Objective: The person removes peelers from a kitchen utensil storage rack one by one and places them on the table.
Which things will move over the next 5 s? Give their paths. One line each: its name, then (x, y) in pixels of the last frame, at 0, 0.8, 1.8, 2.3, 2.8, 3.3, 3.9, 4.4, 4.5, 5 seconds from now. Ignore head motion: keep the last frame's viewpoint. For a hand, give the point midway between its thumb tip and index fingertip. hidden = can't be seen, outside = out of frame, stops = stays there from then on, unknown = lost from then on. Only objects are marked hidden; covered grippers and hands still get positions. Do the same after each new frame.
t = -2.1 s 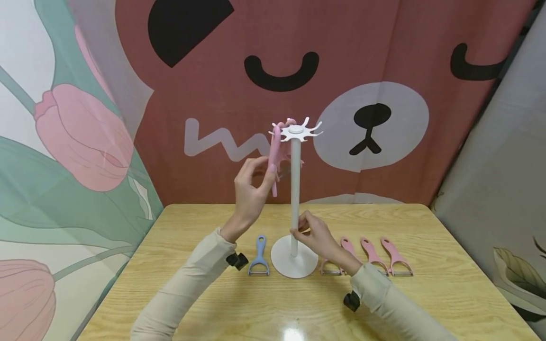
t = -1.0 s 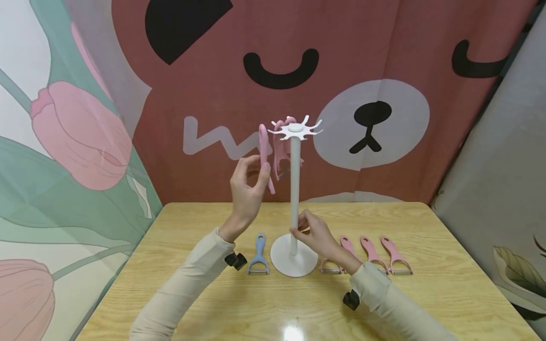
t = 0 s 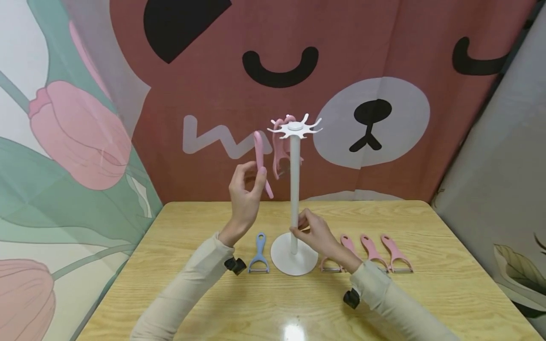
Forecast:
pink peeler: (259, 161) (254, 172) (253, 181) (252, 184) (251, 186) (252, 186) (250, 186) (248, 194) (248, 197) (244, 208)
left hand: (264, 169) (259, 179) (258, 187) (257, 191) (256, 192) (256, 192) (255, 192) (251, 200) (251, 203) (246, 213)

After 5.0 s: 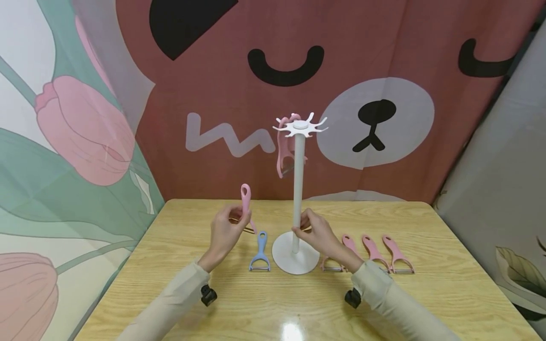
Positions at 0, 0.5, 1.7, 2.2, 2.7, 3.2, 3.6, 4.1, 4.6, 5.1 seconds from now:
pink peeler: (247, 207) (242, 215) (241, 244) (241, 247) stops
left hand: (249, 212) (244, 220) (241, 251) (241, 254) (240, 254) (238, 252) (237, 248) (242, 233) (245, 226) (251, 223)

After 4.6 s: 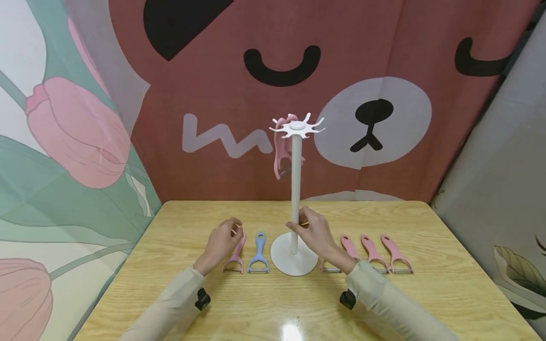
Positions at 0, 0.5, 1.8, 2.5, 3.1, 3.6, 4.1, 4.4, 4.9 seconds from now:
left hand: (243, 228) (249, 224) (258, 212) (265, 199) (266, 183) (268, 168) (271, 161) (274, 156) (276, 156)

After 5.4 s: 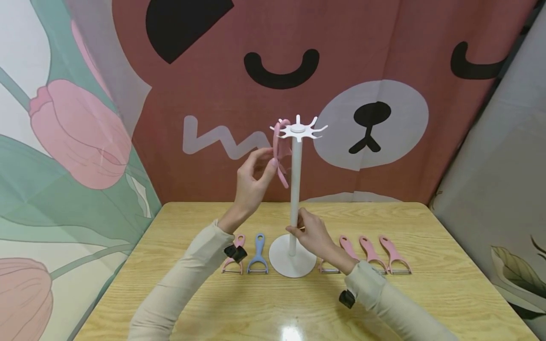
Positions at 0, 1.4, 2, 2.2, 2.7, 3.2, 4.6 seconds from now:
pink peeler: (276, 154) (272, 153) (269, 152) (267, 152) (265, 153) (260, 156) (253, 165)
left hand: (277, 157) (274, 155) (271, 153) (270, 153) (267, 154) (261, 157) (255, 167)

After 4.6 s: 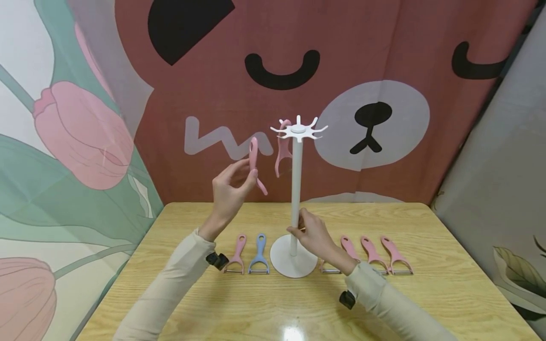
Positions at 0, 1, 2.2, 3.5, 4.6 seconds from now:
pink peeler: (253, 166) (245, 181) (234, 203) (221, 231) (217, 250)
left hand: (256, 167) (248, 184) (237, 204) (221, 234) (218, 250)

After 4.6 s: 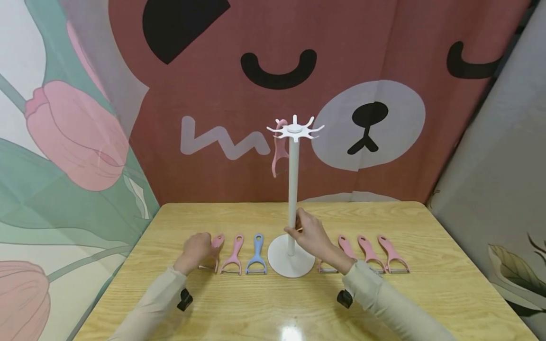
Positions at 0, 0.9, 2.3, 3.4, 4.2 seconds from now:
left hand: (215, 250) (213, 253) (219, 231) (229, 223) (240, 218)

